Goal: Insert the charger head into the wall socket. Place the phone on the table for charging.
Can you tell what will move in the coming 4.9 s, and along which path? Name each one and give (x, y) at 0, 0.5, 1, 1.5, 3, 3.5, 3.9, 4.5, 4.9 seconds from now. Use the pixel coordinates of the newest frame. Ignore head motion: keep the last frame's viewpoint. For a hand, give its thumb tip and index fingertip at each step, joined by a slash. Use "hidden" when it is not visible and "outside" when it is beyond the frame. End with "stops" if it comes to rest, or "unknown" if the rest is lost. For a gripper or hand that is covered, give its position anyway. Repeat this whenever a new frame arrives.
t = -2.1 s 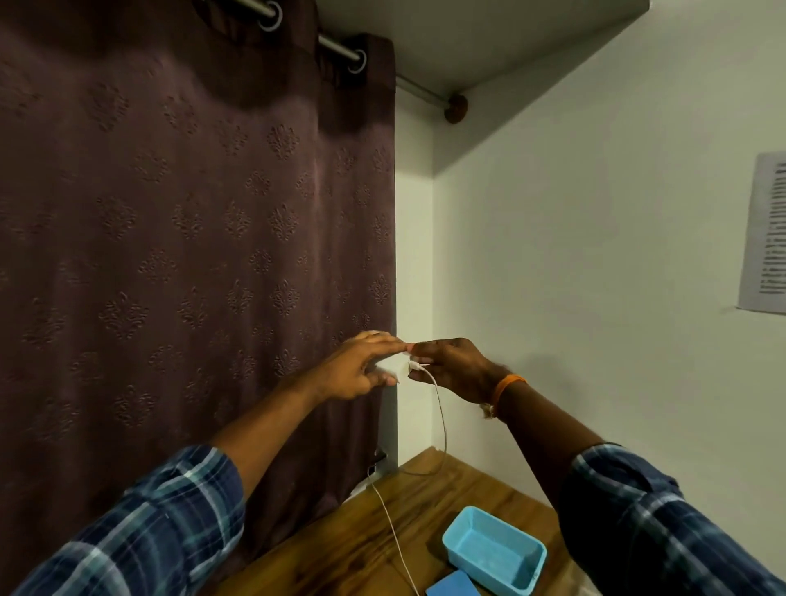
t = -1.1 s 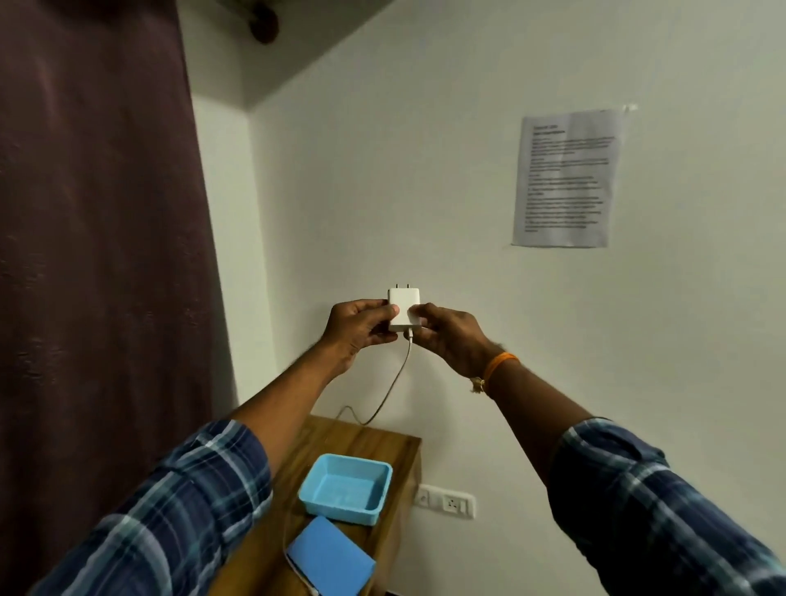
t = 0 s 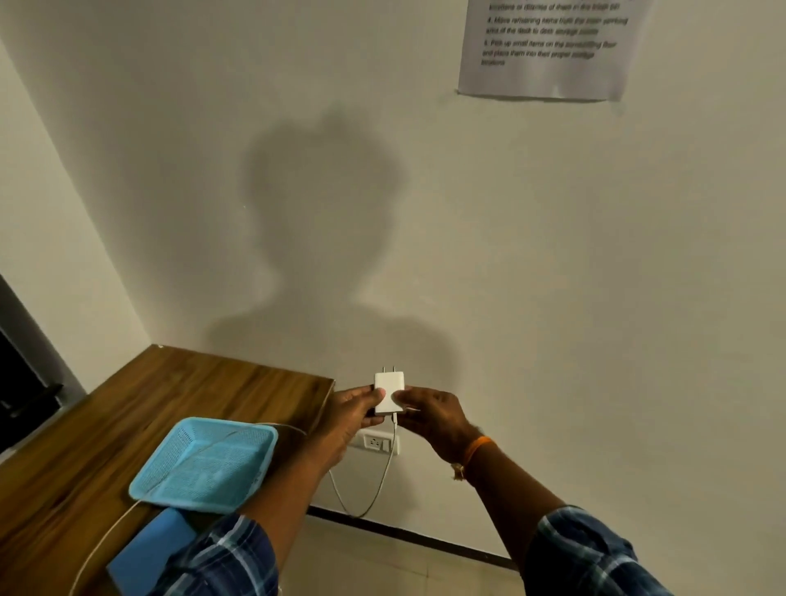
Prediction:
white charger head: (389, 392) (382, 438) (374, 450) (370, 456) (372, 449) (366, 455) stops
white charging cable: (301, 431) (291, 423) (291, 449) (292, 460) (291, 457) (272, 430) (272, 430) (272, 430) (232, 436)
left hand: (381, 393)/(378, 389) (376, 441)/(372, 437) (368, 454)/(367, 447) (365, 461)/(363, 455) (365, 445)/(363, 446) (348, 422)/(353, 415) (248, 393)/(257, 383) (17, 539)/(34, 522) outside
right hand: (397, 398)/(394, 396) (387, 444)/(383, 441) (377, 456)/(375, 454) (373, 461)/(370, 461) (375, 450)/(378, 455) (355, 424)/(349, 419) (253, 391)/(249, 392) (48, 531)/(50, 516) outside

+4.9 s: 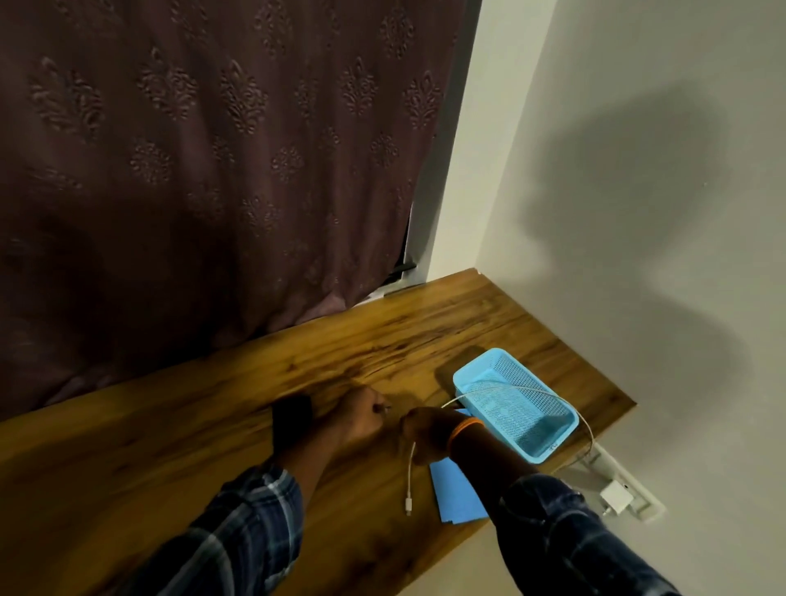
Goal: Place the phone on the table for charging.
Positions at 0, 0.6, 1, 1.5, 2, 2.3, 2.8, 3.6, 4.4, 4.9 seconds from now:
white charging cable: (516, 387) (518, 394) (531, 396) (536, 406) (433, 283) (565, 372) (587, 376) (589, 396) (599, 426) (607, 438)
black smartphone: (292, 424) (292, 424) (284, 445) (283, 441) (335, 311) (375, 150) (420, 89) (475, 127) (489, 158) (520, 178)
left hand: (383, 412)/(390, 407) (359, 430)/(360, 426) (305, 436)/(293, 386) (298, 420)/(281, 391) (344, 285)/(334, 270) (359, 141)/(346, 132) (397, 83)/(368, 46) (446, 117)/(419, 78) (461, 145)/(438, 109) (487, 153)/(468, 123)
right hand: (420, 454)/(406, 448) (394, 428)/(392, 428) (386, 391)/(367, 371) (377, 407)/(377, 398) (456, 298)/(438, 277) (515, 186)/(509, 180) (555, 162)/(545, 153) (562, 181)/(547, 183) (581, 205)/(564, 210) (595, 228)/(582, 233)

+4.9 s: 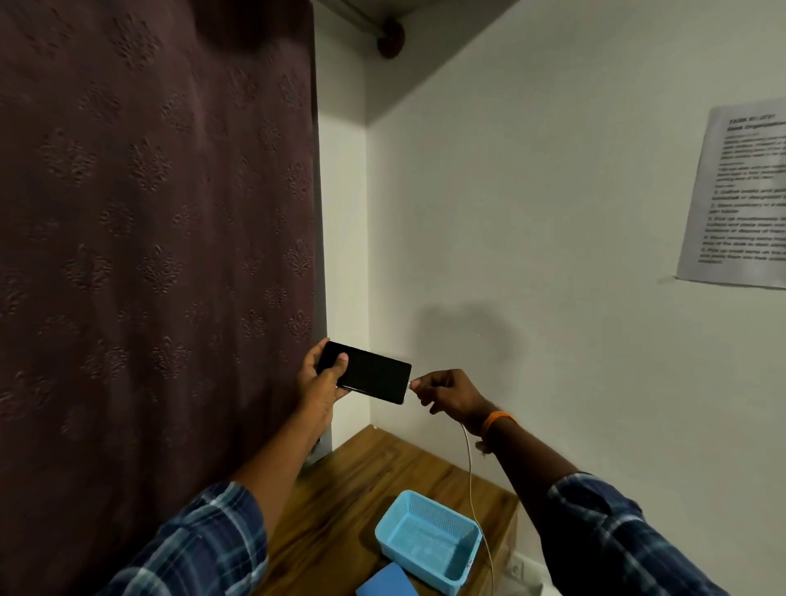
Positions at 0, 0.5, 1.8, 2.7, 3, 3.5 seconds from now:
white charging cable: (476, 520) (522, 498) (498, 587) outside outside outside
black smartphone: (365, 372) (444, 384) (487, 490) (482, 492) stops
left hand: (346, 358)/(331, 343) (409, 379)/(414, 374) (456, 470)/(462, 469) (458, 472)/(457, 466) (467, 465)/(465, 462) (534, 505)/(534, 500)
right hand: (414, 385)/(411, 389) (498, 392)/(493, 394) (530, 504)/(527, 504) (519, 507)/(515, 503) (525, 499)/(521, 496) (572, 531)/(571, 527)

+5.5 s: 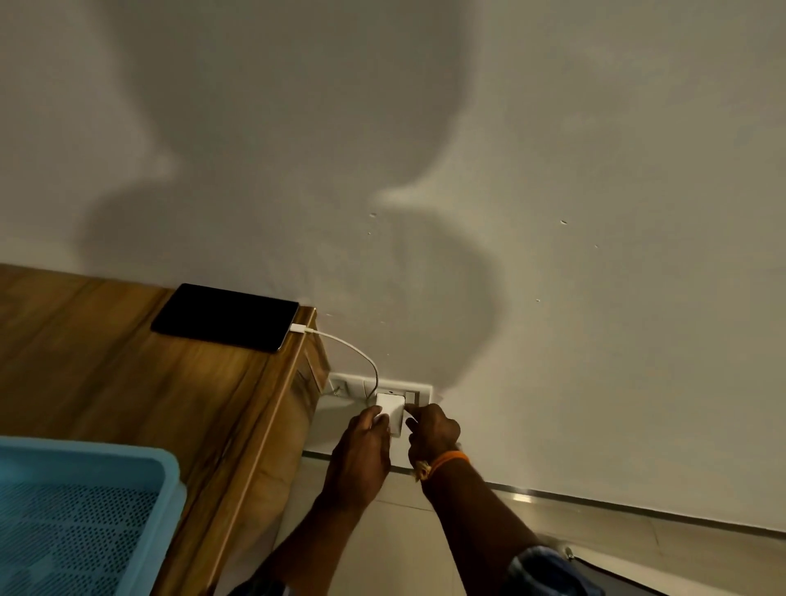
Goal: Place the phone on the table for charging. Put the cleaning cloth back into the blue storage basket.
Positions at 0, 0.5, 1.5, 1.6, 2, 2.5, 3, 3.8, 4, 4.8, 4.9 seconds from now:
left hand: (390, 438)/(388, 414) (392, 442)/(390, 419) outside unknown

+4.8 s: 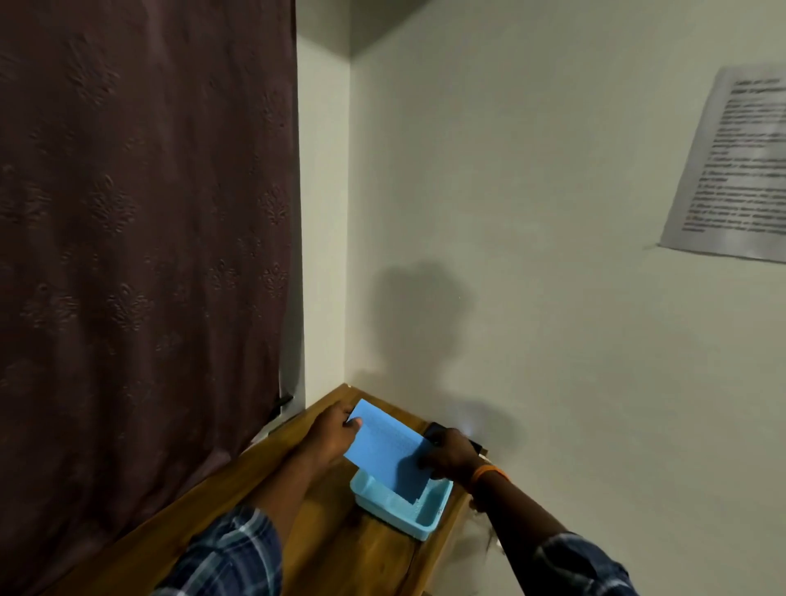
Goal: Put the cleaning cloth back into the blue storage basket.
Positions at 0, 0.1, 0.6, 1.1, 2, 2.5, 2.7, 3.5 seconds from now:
folded blue cloth: (389, 450) (397, 446) (410, 470) (406, 482) (403, 476) (392, 401) (385, 394) (376, 402)
light blue plastic basket: (399, 504) (399, 504) (399, 504) (399, 504) (402, 478) (390, 404) (384, 397) (377, 406)
left hand: (360, 419)/(353, 412) (367, 414)/(358, 407) (378, 447)/(374, 439) (374, 458)/(371, 452) (355, 460)/(355, 454) (345, 390)/(347, 385) (340, 383)/(345, 378) (343, 392)/(342, 392)
right hand: (423, 468)/(426, 455) (433, 458)/(434, 446) (452, 475)/(453, 465) (444, 477)/(444, 473) (444, 472)/(445, 474) (432, 402)/(432, 407) (423, 397)/(421, 400) (408, 407)/(407, 407)

